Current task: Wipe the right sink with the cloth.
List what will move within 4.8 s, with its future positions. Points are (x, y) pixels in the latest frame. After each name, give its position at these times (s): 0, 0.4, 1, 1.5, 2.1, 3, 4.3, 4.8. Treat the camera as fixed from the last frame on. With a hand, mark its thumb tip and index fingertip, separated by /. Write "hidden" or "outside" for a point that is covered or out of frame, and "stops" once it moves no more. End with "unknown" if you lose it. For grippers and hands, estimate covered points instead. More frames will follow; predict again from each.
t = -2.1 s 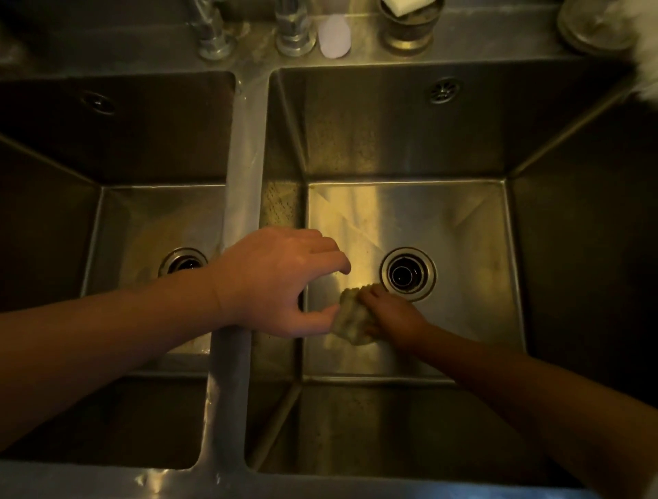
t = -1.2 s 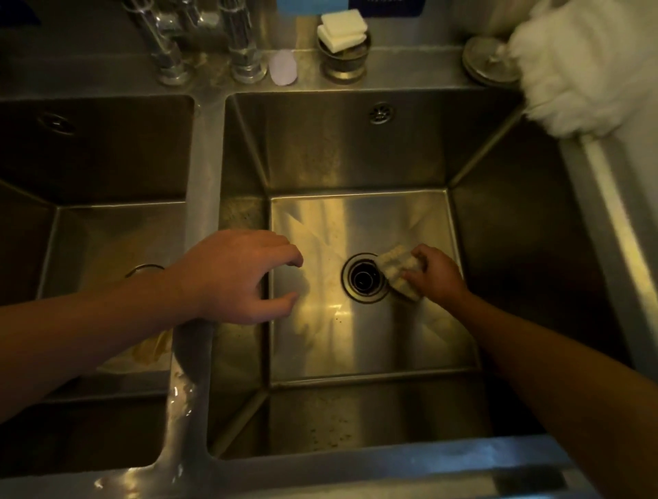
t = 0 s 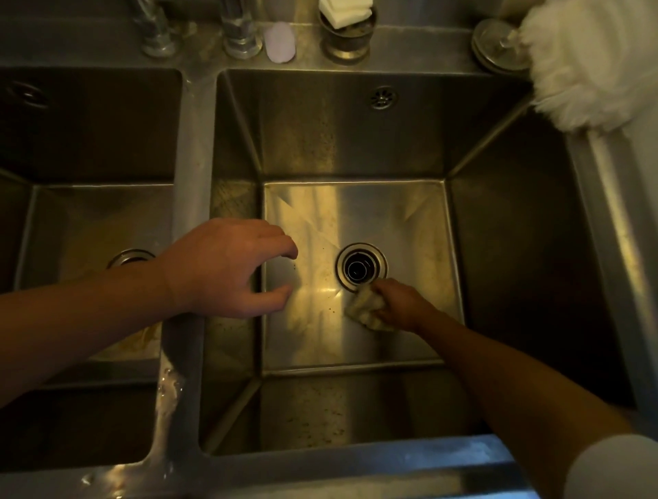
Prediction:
striped yellow and grey cloth: (367, 308) (311, 335) (411, 286) (415, 319) (328, 282) (352, 272) hidden hidden
right hand: (373, 315)/(372, 288) (320, 343)/(317, 315) (414, 294)/(422, 275) (420, 328)/(421, 297) (331, 289)/(339, 272) (357, 281)/(362, 261) unknown

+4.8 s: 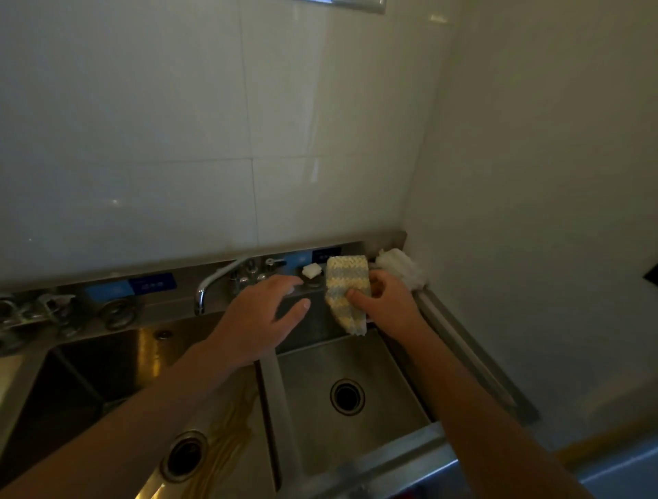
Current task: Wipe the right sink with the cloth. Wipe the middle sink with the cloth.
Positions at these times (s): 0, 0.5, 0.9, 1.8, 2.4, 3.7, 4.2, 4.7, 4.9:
striped yellow and grey cloth: (347, 291) (379, 353) (384, 372) (334, 376) (364, 369) (306, 311) (162, 378) (131, 412) (136, 407)
left hand: (305, 299)/(303, 279) (319, 342)/(312, 324) (338, 356)/(330, 344) (336, 352)/(327, 350) (339, 353)/(330, 351) (288, 317)/(279, 311) (106, 401)/(107, 389) (39, 445)/(47, 437) (44, 442)/(44, 440)
right hand: (346, 291)/(356, 282) (378, 354)/(388, 352) (385, 372)/(391, 366) (339, 382)/(337, 374) (364, 374)/(370, 364) (313, 313)/(315, 303) (168, 378)/(177, 360) (137, 408)/(148, 389) (141, 402)/(146, 385)

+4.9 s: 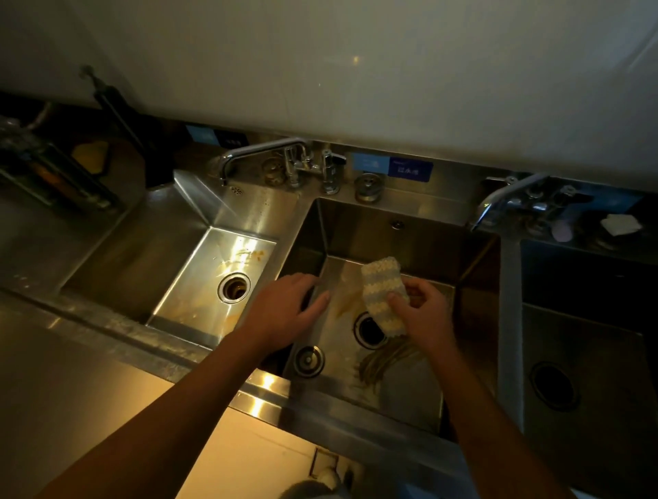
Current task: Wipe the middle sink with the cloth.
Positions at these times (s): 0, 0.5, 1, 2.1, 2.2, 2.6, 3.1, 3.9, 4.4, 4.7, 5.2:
striped yellow and grey cloth: (385, 294) (393, 289) (391, 306) (393, 305) (396, 303) (400, 293) (399, 295) (394, 307) (414, 290) (406, 299) (395, 316)
left hand: (328, 292)/(321, 284) (345, 286)/(339, 278) (351, 281)/(352, 281) (371, 300)/(370, 292) (369, 297)/(368, 291) (374, 286)/(372, 282) (379, 285)/(377, 281) (378, 287)/(375, 286) stops
right hand: (390, 293)/(397, 279) (398, 289)/(406, 282) (395, 307)/(405, 302) (399, 306)/(404, 301) (404, 306)/(409, 301) (413, 305)/(421, 296) (405, 294)/(417, 292) (402, 307)/(405, 306) (416, 294)/(425, 289) (410, 305)/(416, 300) (404, 305)/(412, 302)

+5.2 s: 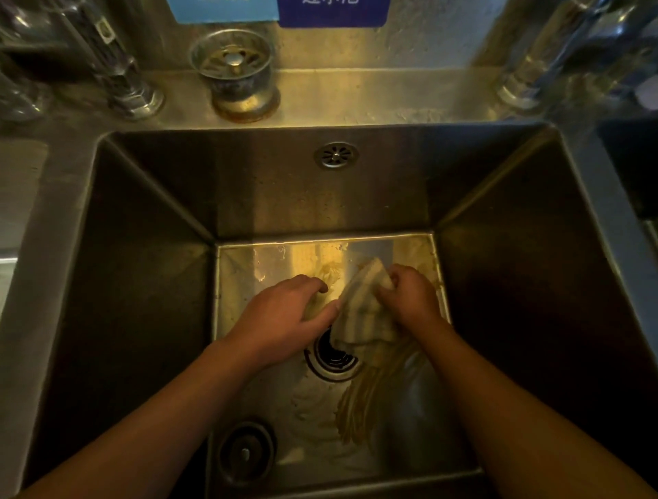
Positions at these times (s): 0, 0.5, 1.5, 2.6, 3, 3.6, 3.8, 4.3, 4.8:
striped yellow and grey cloth: (364, 311) (418, 254) (405, 293) (388, 305) (376, 361) (405, 298) (419, 315) (396, 343) (398, 294)
left hand: (338, 301)/(328, 286) (344, 300)/(333, 286) (348, 316)/(335, 299) (348, 316)/(336, 299) (348, 332)/(336, 316) (350, 323)/(338, 306) (352, 323)/(340, 308) (343, 337)/(328, 316) (324, 328)/(309, 307)
right hand: (373, 289)/(381, 280) (419, 269)/(429, 252) (416, 299)/(415, 285) (394, 306)/(397, 282) (386, 361)/(381, 336) (402, 316)/(404, 285) (418, 333)/(419, 304) (384, 343)/(404, 323) (393, 291)/(404, 271)

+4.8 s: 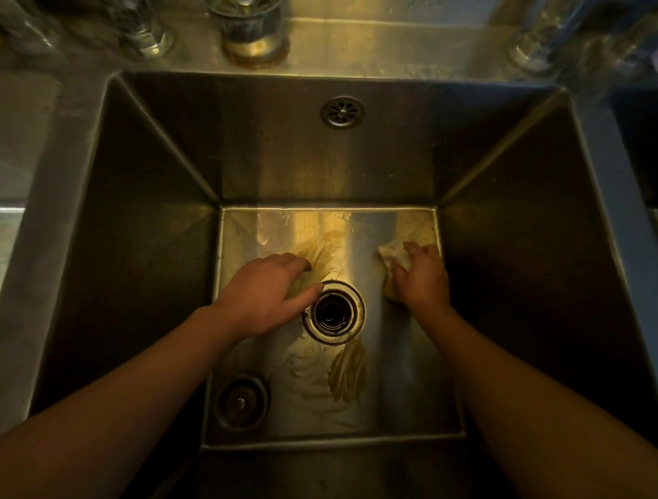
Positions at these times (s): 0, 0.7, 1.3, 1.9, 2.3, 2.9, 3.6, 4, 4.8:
striped yellow and grey cloth: (397, 265) (361, 235) (322, 240) (283, 268) (324, 258) (300, 258) (311, 250) (277, 268) (264, 258)
left hand: (321, 286)/(309, 269) (278, 291)/(270, 273) (269, 288)/(261, 273) (269, 299)/(259, 280) (276, 294)/(265, 278) (268, 298)/(259, 285) (257, 291)/(250, 282) (256, 290)/(248, 281) (245, 324)/(239, 306)
right hand: (392, 262)/(405, 244) (356, 235)/(369, 213) (324, 245)/(324, 223) (282, 271)/(282, 245) (329, 264)/(343, 222) (298, 274)/(299, 243) (305, 263)/(308, 236) (281, 277)/(276, 254) (269, 270)/(262, 244)

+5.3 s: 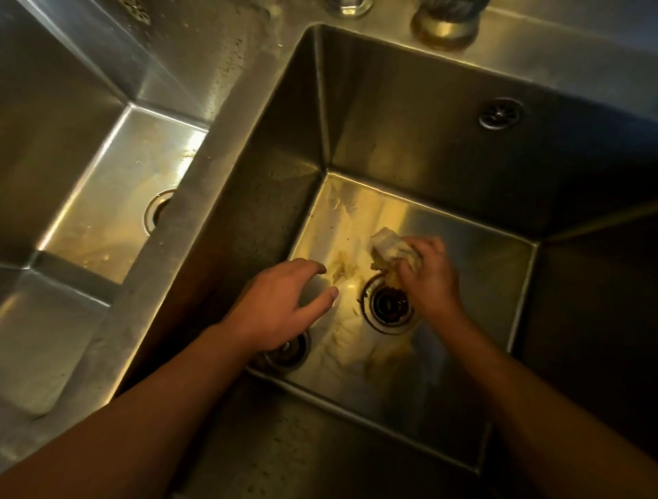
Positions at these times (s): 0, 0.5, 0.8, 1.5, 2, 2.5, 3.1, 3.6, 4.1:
striped yellow and grey cloth: (392, 255) (441, 331) (442, 349) (417, 306) (406, 344) (355, 318) (406, 371) (408, 375) (381, 373)
left hand: (335, 289)/(327, 271) (359, 324)/(350, 301) (354, 335)/(346, 307) (357, 322)/(350, 297) (346, 326)/(338, 304) (328, 320)/(321, 301) (331, 329)/(324, 306) (342, 362)/(339, 324) (328, 362)/(322, 313)
right hand: (402, 261)/(400, 242) (429, 344)/(449, 324) (429, 366)/(455, 342) (408, 319)/(434, 296) (391, 357)/(423, 334) (347, 331)/(367, 306) (411, 391)/(421, 348) (413, 415)/(410, 349) (374, 403)/(387, 345)

